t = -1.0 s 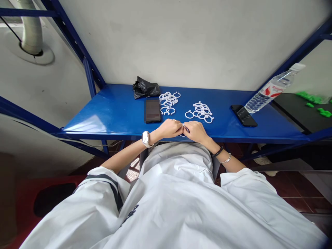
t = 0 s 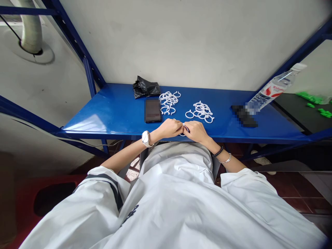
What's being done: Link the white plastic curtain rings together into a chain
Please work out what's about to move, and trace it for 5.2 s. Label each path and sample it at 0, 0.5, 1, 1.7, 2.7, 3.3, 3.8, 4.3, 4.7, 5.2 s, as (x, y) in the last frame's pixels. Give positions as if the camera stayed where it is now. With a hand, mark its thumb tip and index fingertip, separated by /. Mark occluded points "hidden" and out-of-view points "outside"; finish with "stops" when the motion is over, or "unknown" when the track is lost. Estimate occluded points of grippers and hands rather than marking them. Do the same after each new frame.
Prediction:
white plastic curtain ring: (182, 131) (182, 130) (182, 130) (182, 130) (182, 130) (182, 129) (182, 129) (184, 126) (185, 123) (184, 126)
left hand: (182, 127)/(177, 131) (182, 126)/(177, 130) (182, 126)/(177, 130) (182, 126)/(177, 130) (182, 126)/(177, 130) (182, 126)/(177, 130) (182, 127)/(178, 130) (182, 123)/(180, 126) (182, 120)/(180, 123) (184, 123)/(181, 126)
right hand: (184, 127)/(185, 131) (184, 127)/(185, 131) (184, 127)/(185, 131) (184, 127)/(185, 131) (184, 127)/(185, 131) (184, 127)/(185, 131) (184, 127)/(185, 131) (185, 122)/(185, 127) (188, 120)/(185, 122) (186, 122)/(186, 127)

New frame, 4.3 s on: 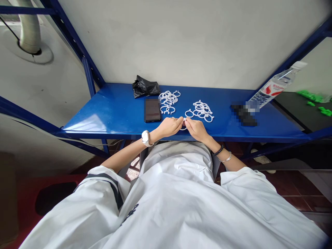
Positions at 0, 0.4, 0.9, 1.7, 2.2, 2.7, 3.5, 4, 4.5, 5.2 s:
left hand: (182, 123)/(179, 125) (182, 119)/(179, 122) (184, 122)/(180, 125) (184, 122)/(180, 126) (184, 123)/(180, 126) (185, 125)/(180, 128) (185, 132)/(179, 129) (183, 130)/(180, 128) stops

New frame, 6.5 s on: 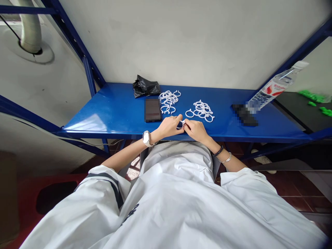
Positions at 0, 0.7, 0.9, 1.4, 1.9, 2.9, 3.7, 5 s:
left hand: (182, 126)/(180, 121) (183, 127)/(180, 124) (184, 127)/(180, 124) (184, 127)/(181, 122) (184, 124)/(182, 118) (186, 125)/(182, 123) (185, 119)/(181, 125) (183, 120)/(181, 123)

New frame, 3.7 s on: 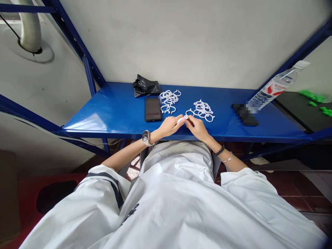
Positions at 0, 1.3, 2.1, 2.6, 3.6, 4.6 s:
white plastic curtain ring: (182, 120) (184, 123) (183, 127) (183, 127) (182, 125) (183, 123)
left hand: (185, 118)/(181, 125) (183, 120)/(181, 123) (183, 124)/(181, 126) (187, 129)/(183, 125) (184, 127)/(182, 126) (187, 123)/(182, 123)

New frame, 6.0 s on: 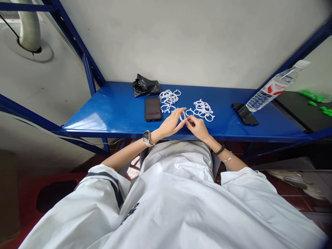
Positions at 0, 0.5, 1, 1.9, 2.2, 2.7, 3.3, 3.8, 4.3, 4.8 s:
left hand: (185, 121)/(187, 109) (187, 121)/(190, 109) (186, 121)/(186, 112) (183, 121)/(184, 116) stops

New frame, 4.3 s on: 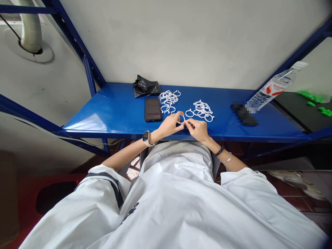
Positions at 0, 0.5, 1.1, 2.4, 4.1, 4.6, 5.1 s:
white plastic curtain ring: (181, 119) (181, 119) (190, 120) (214, 119) stops
white plastic curtain ring: (172, 110) (172, 110) (172, 109) (181, 119) (182, 126) stops
right hand: (185, 122)/(185, 126) (185, 123)/(185, 126) (191, 120)/(193, 124) (200, 112)/(200, 118) unknown

